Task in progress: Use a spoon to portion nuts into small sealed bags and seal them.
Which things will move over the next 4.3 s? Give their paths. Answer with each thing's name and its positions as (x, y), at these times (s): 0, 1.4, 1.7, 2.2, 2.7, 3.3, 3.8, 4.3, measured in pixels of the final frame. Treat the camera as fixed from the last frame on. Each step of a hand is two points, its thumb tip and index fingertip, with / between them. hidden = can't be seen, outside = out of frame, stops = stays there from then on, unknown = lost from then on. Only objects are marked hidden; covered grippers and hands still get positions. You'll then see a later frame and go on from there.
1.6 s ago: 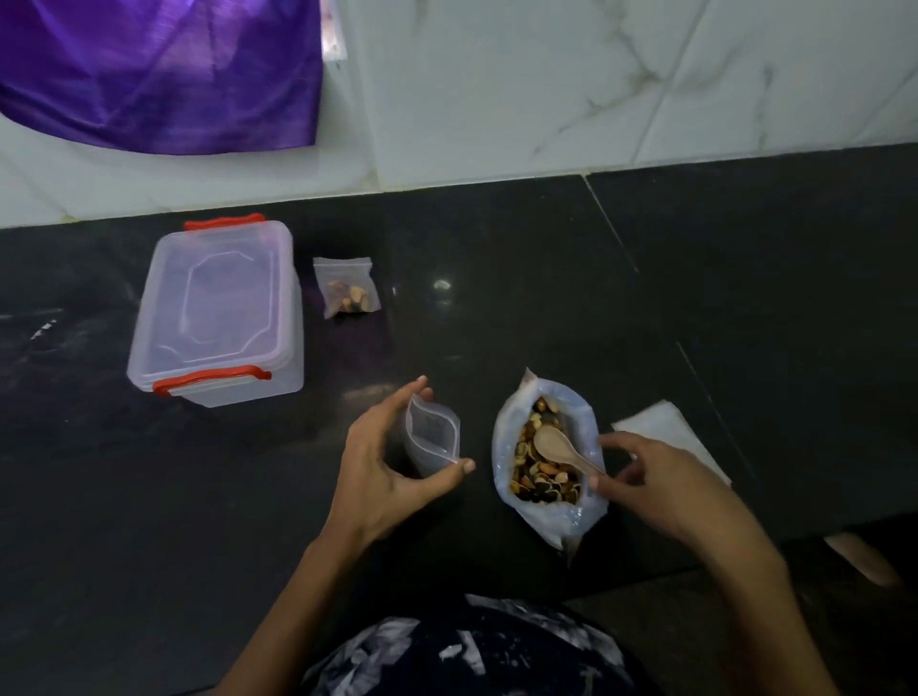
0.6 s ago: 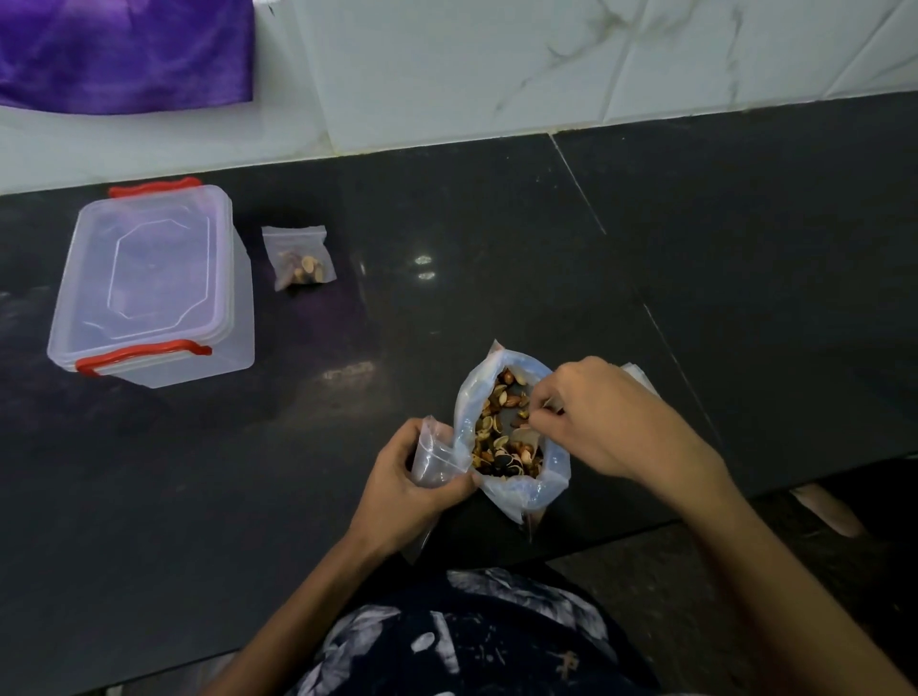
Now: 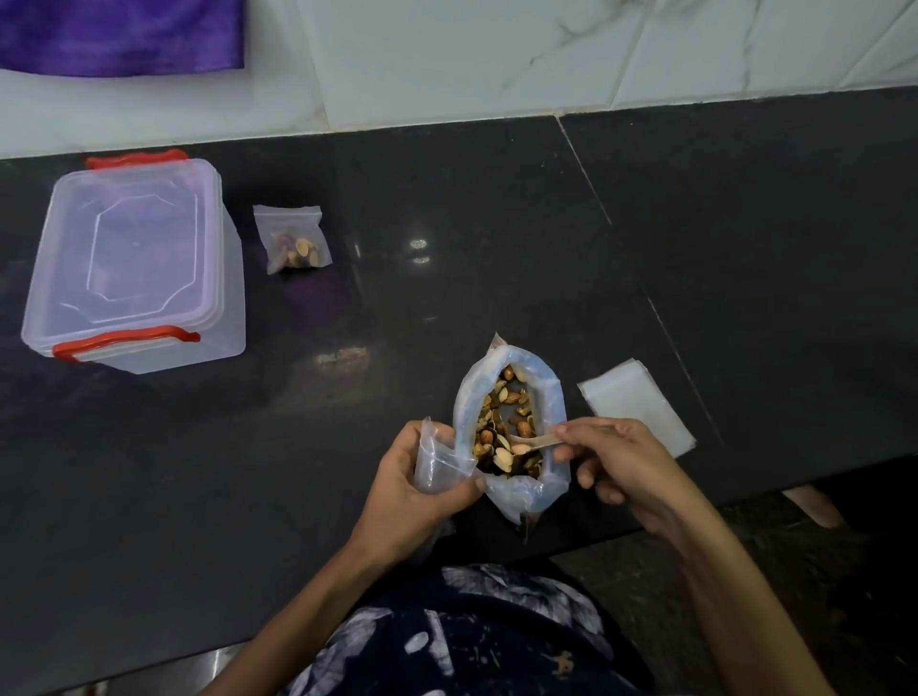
wooden spoon: (539, 442) (550, 393) (532, 402) (491, 402) (579, 407) (525, 410) (532, 439) (537, 445)
small clear zip bag: (440, 465) (467, 426) (472, 424) (464, 417) (427, 404) (434, 424) stops
left hand: (484, 482)/(455, 446) (510, 441)/(484, 372) (508, 434)/(484, 372) (503, 432)/(477, 364) (476, 420)/(438, 359) (458, 443)/(442, 382) (462, 444)/(445, 388) (467, 442)/(446, 393)
right hand: (554, 430)/(543, 437) (586, 377)/(562, 383) (540, 404)/(514, 390) (524, 424)/(500, 405) (592, 396)/(582, 399) (542, 408)/(526, 405) (545, 424)/(529, 431) (542, 423)/(528, 432)

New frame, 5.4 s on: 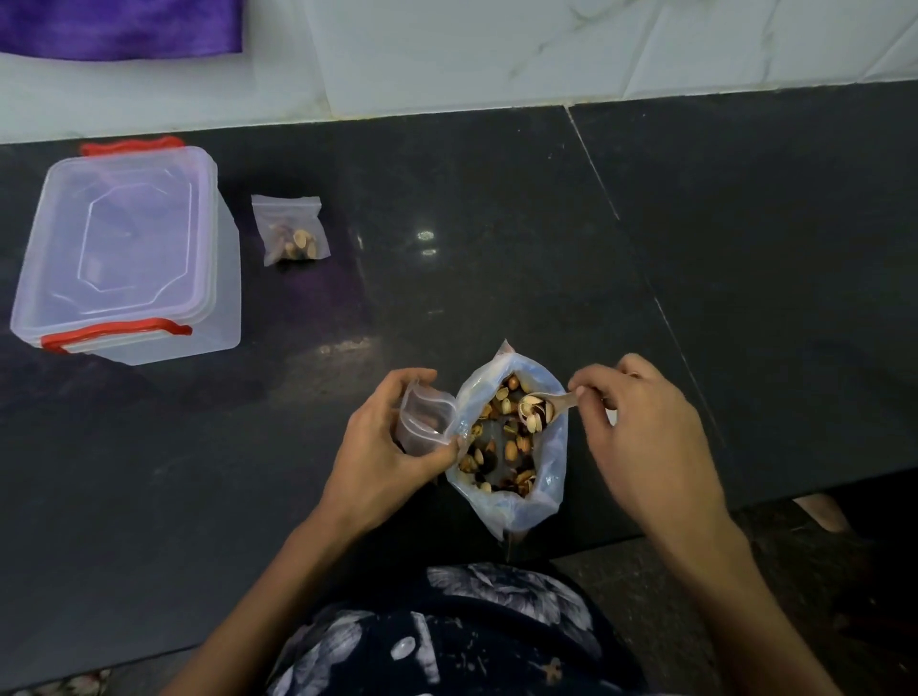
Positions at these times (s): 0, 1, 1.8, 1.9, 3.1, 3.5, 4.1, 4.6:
wooden spoon: (561, 402) (555, 427) (533, 438) (539, 440) (506, 411) (540, 445) (537, 447) (576, 404)
small clear zip bag: (426, 420) (427, 425) (421, 433) (420, 433) (428, 430) (424, 440) (424, 447) (422, 435)
left hand: (465, 443)/(441, 377) (473, 452)/(445, 379) (456, 460)/(436, 395) (460, 459)/(433, 393) (476, 455)/(436, 370) (472, 475)/(437, 388) (476, 477)/(440, 403) (473, 457)/(439, 392)
right hand: (582, 375)/(570, 381) (585, 403)/(567, 410) (550, 418)/(534, 424) (560, 421)/(544, 427) (538, 429)/(517, 405) (559, 427)/(546, 431) (552, 428)/(543, 438) (607, 382)/(589, 389)

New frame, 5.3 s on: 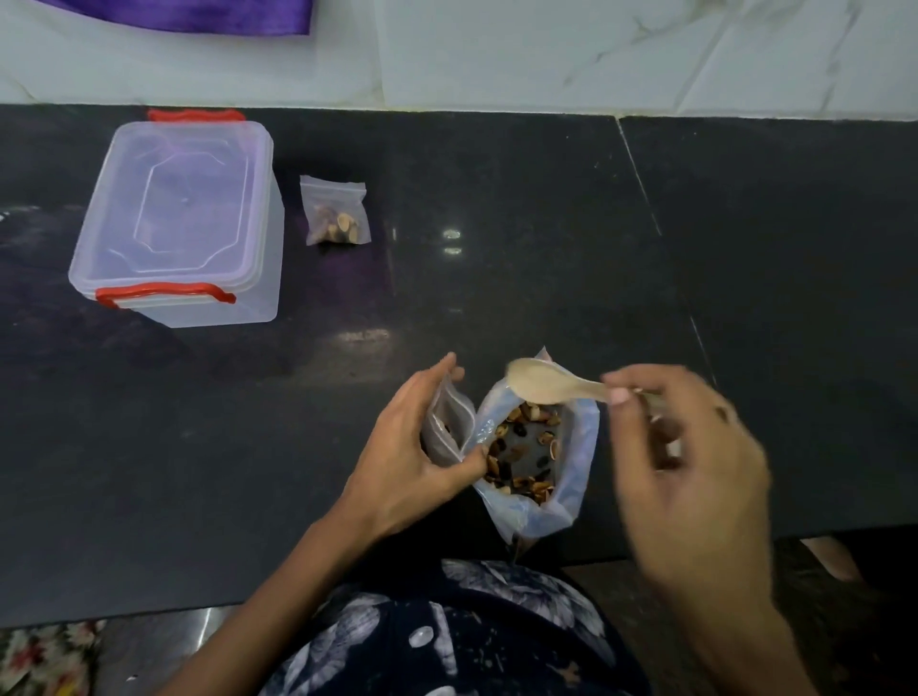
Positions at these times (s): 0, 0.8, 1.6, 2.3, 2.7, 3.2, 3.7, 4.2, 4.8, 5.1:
wooden spoon: (585, 389) (574, 427) stops
small clear zip bag: (448, 423) (380, 431) (305, 449) (321, 454) (330, 399) (322, 371) (310, 359) (324, 333) (333, 234) (344, 225)
left hand: (488, 450)/(460, 350) (374, 377)/(404, 422) (308, 384)/(335, 411) (293, 397)/(311, 397) (280, 343)/(307, 349) (292, 317)/(311, 330) (296, 321)/(302, 321) (295, 313)/(307, 307) (329, 272)/(327, 235) (324, 245)/(314, 213)
right hand: (618, 389)/(593, 391) (412, 358)/(406, 368) (330, 372)/(318, 388) (319, 385)/(312, 392) (326, 344)/(319, 353) (324, 318)/(314, 320) (329, 314)/(321, 320) (350, 292)/(344, 292) (371, 264)/(372, 235) (373, 248)/(375, 233)

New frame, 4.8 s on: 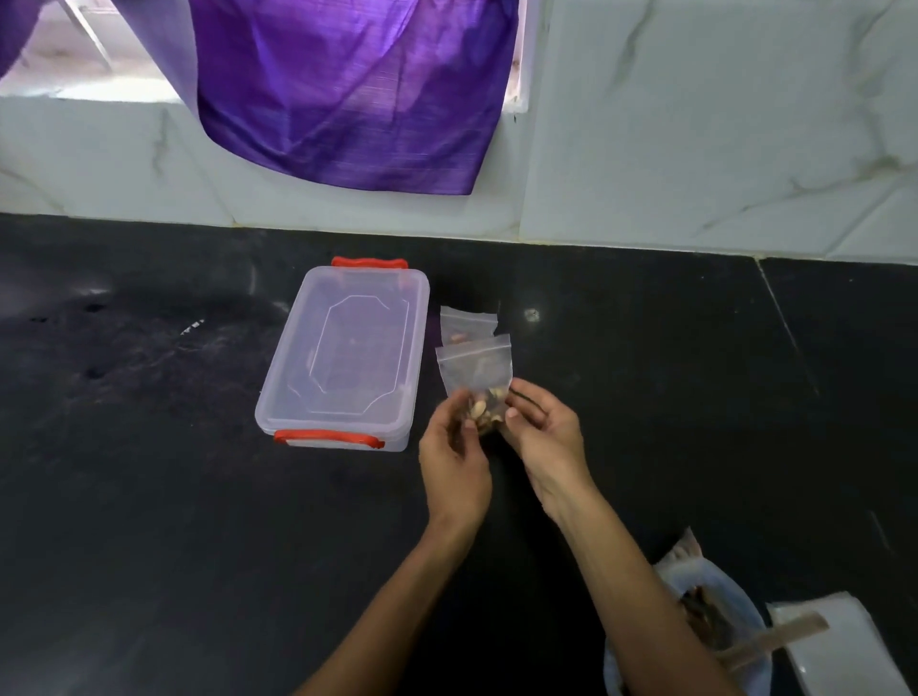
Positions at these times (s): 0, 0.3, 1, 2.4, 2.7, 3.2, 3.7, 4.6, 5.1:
small clear zip bag: hidden hidden hidden (848, 679) outside (569, 555) (512, 583) (503, 555) (505, 547)
left hand: (469, 420)/(471, 383) (461, 383)/(454, 350) (460, 394)/(447, 353) (497, 542)/(500, 468) (494, 535)/(492, 463) (543, 527)/(556, 527) (504, 528)/(511, 524) (503, 523)/(515, 542) (502, 521)/(504, 531)
right hand: (507, 412)/(508, 379) (504, 386)/(507, 371) (524, 386)/(513, 376) (847, 671)/(885, 682) (903, 691)/outside (576, 545)/(604, 509) (528, 534)/(521, 533) (503, 537)/(510, 553) (517, 542)/(531, 566)

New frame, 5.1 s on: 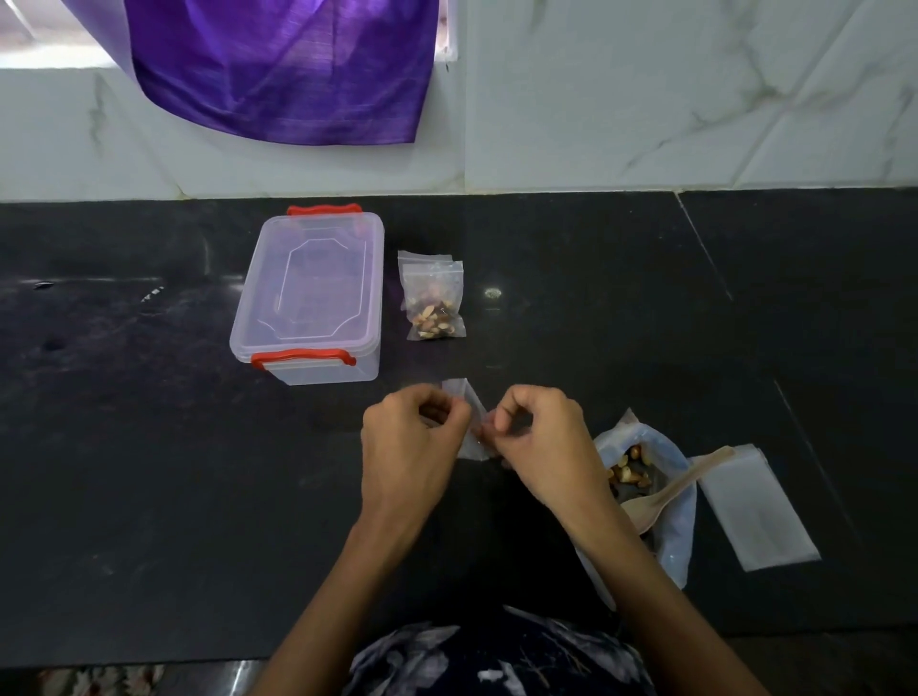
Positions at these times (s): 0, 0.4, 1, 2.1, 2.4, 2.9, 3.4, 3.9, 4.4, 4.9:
wooden spoon: (674, 488) (674, 488) (674, 488) (674, 488) (674, 488) (674, 488) (674, 488) (674, 488) (674, 488) (669, 508)
small clear zip bag: (470, 422) (472, 393) (486, 413) (500, 426) (504, 438) (490, 444) (501, 462) (487, 455) (484, 450) (511, 480)
left hand: (466, 401)/(467, 403) (474, 412)/(472, 426) (483, 471)/(467, 342) (459, 415)/(454, 408) (458, 424)/(469, 412) (450, 427)/(463, 409) (523, 532)/(520, 403) (531, 501)/(504, 395) (518, 489)/(488, 394) (544, 541)/(522, 435)
right hand: (481, 423)/(493, 432) (489, 406)/(482, 406) (487, 419)/(473, 427) (511, 452)/(500, 405) (514, 452)/(498, 430) (503, 464)/(479, 409) (493, 468)/(486, 465) (509, 458)/(489, 450) (563, 433)/(542, 435) (682, 482)/(659, 467)

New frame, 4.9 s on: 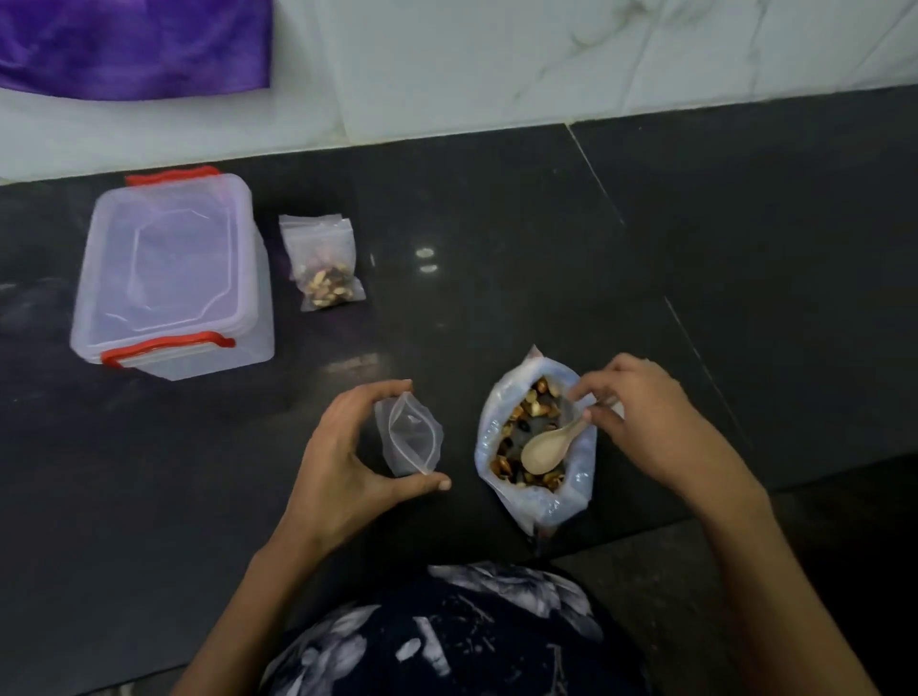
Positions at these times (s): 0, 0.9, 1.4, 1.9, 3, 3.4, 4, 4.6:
wooden spoon: (571, 432) (565, 458) (578, 464) (593, 455) (514, 405) (525, 414) (523, 451) (625, 401)
small clear zip bag: (410, 435) (469, 461) (473, 459) (452, 451) (472, 423) (468, 428) (465, 432) (440, 427)
left hand: (450, 488)/(417, 388) (507, 478)/(476, 440) (513, 476)/(479, 446) (495, 476)/(466, 429) (522, 434)/(475, 394) (513, 436)/(474, 392) (519, 446)/(476, 388) (496, 433)/(448, 375)
right hand: (582, 405)/(561, 395) (585, 437)/(567, 425) (589, 447)/(573, 450) (606, 442)/(598, 445) (534, 428)/(523, 403) (550, 435)/(540, 412) (528, 454)/(524, 435) (638, 394)/(636, 380)

